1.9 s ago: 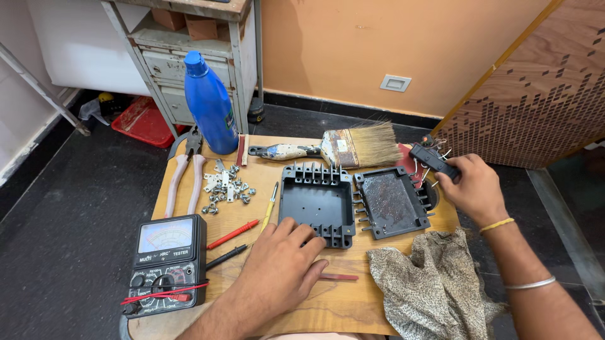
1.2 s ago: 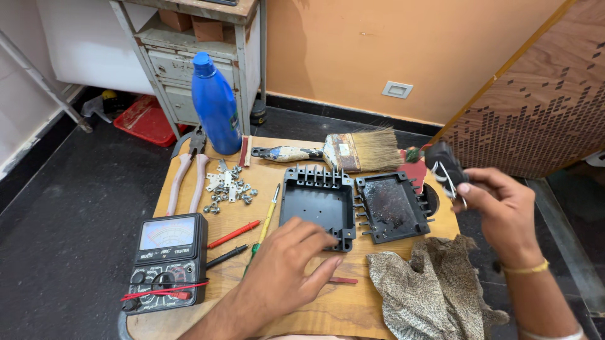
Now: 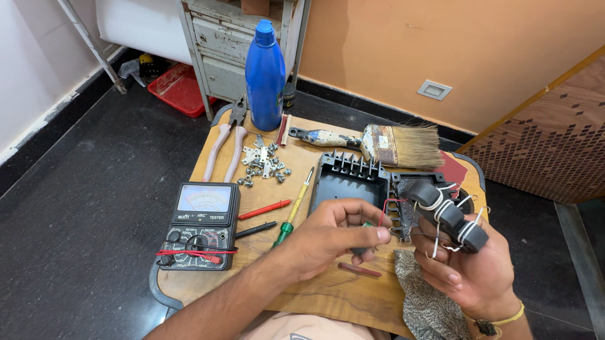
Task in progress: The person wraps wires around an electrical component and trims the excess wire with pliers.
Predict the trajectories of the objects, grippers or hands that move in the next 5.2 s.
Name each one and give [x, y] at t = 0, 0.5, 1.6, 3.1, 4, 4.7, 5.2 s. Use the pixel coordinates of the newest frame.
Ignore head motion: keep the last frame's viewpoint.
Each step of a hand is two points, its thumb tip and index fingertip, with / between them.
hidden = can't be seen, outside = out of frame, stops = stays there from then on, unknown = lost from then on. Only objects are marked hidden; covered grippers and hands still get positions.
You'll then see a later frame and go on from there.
black coil component with white wires: [447, 216] [446, 217] [432, 212] [346, 192] [337, 200] [346, 230] [344, 222]
small green circuit board: [362, 241] [354, 241] [366, 246] [380, 242] [376, 253] [398, 245] [391, 264]
left hand: [381, 234]/[386, 229] [366, 232]/[373, 233] [389, 209]/[390, 212] [358, 214]/[349, 189] [351, 214]/[355, 204] [302, 186]/[362, 220] [328, 200]/[354, 205]
right hand: [461, 211]/[446, 239] [462, 212]/[446, 244] [452, 200]/[437, 239] [415, 229]/[416, 223] [402, 230]/[407, 226] [431, 235]/[433, 231] [418, 257]/[418, 253]

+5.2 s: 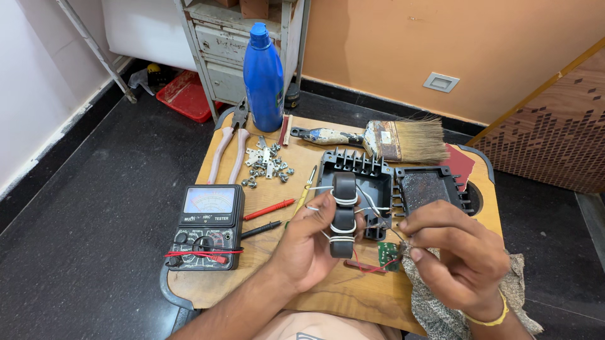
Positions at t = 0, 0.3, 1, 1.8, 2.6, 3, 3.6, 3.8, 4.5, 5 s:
black coil component with white wires: [343, 216] [344, 226] [352, 249] [340, 274] [351, 293] [350, 291] [354, 292] [355, 315] [357, 303] [360, 306]
small green circuit board: [390, 255] [402, 243] [415, 255] [396, 250] [383, 255] [412, 252] [435, 250] [410, 257] [415, 238] hidden
left hand: [327, 195]/[353, 199] [329, 217]/[360, 212] [337, 200]/[349, 211] [360, 268]/[358, 258] [381, 230]/[380, 236] [361, 207]/[361, 214] [365, 222]/[348, 235] [390, 268]/[378, 265] [392, 269]/[392, 263] [396, 259]/[393, 264]
right hand: [418, 248]/[417, 244] [443, 239]/[438, 238] [421, 251]/[421, 251] [416, 238]/[415, 238] [410, 238]/[405, 233] [443, 229]/[437, 232] [429, 226]/[426, 225] [394, 237]/[392, 240] [422, 217]/[413, 216] [422, 244]/[422, 229]

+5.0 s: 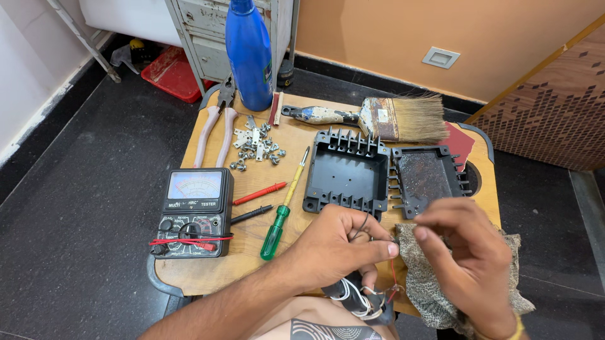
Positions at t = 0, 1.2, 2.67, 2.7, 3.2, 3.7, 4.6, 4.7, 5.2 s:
black coil component with white wires: [355, 297] [361, 300] [350, 300] [350, 300] [352, 292] [332, 286] [331, 286] [327, 284] [332, 284]
small green circuit board: hidden [403, 257] [374, 274] [373, 273] [364, 251] [359, 255] [351, 263] [350, 264] [345, 264]
left hand: [393, 248]/[390, 253] [395, 255]/[394, 260] [392, 260]/[395, 262] [391, 262]/[393, 265] [386, 253]/[377, 252] [379, 252]/[374, 259] [378, 254]/[371, 263] [375, 254]/[371, 260] [377, 252]/[365, 247]
right hand: [420, 233]/[420, 217] [409, 263]/[412, 254] [403, 245]/[407, 245] [402, 246]/[409, 247] [419, 248]/[408, 244] [409, 253]/[405, 239] [411, 254]/[407, 239] [418, 243]/[422, 244] [397, 244]/[395, 242]

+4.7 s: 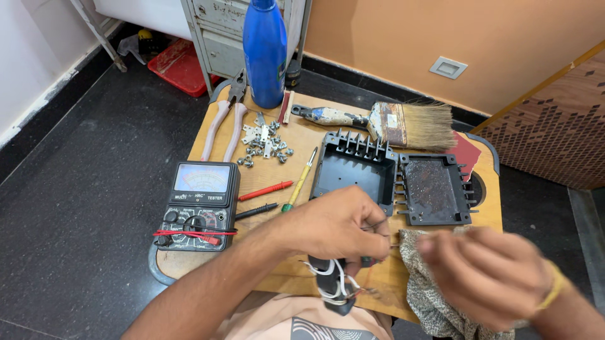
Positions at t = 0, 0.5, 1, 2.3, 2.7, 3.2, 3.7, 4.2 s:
black coil component with white wires: [332, 281] [337, 282] [327, 280] [339, 279] [338, 271] [342, 271] [343, 273] [347, 245]
small green circuit board: [367, 259] [361, 257] [354, 255] [438, 250] [415, 230] [407, 246] stops
left hand: [382, 254]/[377, 261] [384, 253]/[371, 247] [376, 243]/[374, 249] [378, 231]/[373, 235] [370, 219]/[369, 223] [372, 221]/[372, 223] [368, 204]/[368, 207] [333, 162]/[338, 167]
right hand: [425, 246]/[430, 247] [401, 247]/[400, 245] [485, 225]/[492, 210] [437, 244]/[434, 251] [407, 254]/[408, 243] [429, 253]/[437, 233] [375, 250]/[365, 257] [477, 228]/[459, 229]

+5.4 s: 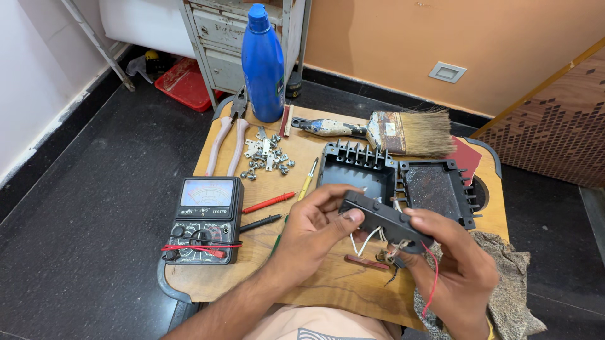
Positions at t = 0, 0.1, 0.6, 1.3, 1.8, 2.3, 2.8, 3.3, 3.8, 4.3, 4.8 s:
black coil component with white wires: [386, 221] [381, 215] [378, 200] [383, 201] [381, 226] [386, 238] [375, 222] [364, 219] [362, 219] [365, 219] [369, 220]
left hand: [358, 217]/[361, 195] [353, 209]/[357, 196] [359, 217]/[354, 188] [343, 237]/[344, 196] [389, 248]/[384, 207] [400, 269]/[398, 223] [372, 227]/[381, 213] [361, 211]/[359, 211] [358, 209]/[355, 211] [362, 215]/[357, 210] [371, 224]/[365, 215]
right hand: [396, 248]/[415, 216] [403, 251]/[410, 214] [392, 240]/[408, 230] [422, 221]/[425, 206] [418, 237]/[412, 225] [415, 244]/[416, 232] [411, 232]/[405, 219] [420, 228]/[409, 242] [455, 223]/[419, 238] [423, 231]/[414, 243] [422, 227]/[415, 239]

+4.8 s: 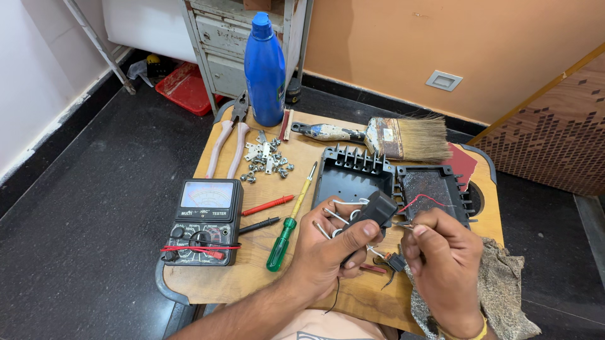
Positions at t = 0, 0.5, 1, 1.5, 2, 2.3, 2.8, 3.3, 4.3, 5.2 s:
black coil component with white wires: [367, 222] [372, 223] [373, 223] [372, 225] [359, 212] [365, 216] [373, 225] [375, 228] [374, 217] [384, 214]
left hand: [369, 225]/[364, 216] [383, 242]/[369, 218] [383, 239]/[369, 223] [378, 241]/[372, 223] [354, 205]/[353, 209] [365, 207]/[363, 214] [371, 223]/[365, 218] [378, 238]/[369, 225] [371, 246]/[374, 216] [391, 238]/[378, 212]
right hand: [419, 229]/[412, 241] [427, 248]/[410, 224] [409, 218]/[410, 223] [401, 220]/[407, 226] [418, 226]/[394, 226] [410, 222]/[398, 235] [398, 226]/[390, 238] [399, 218]/[401, 215] [399, 227]/[400, 222] [399, 202]/[398, 209]

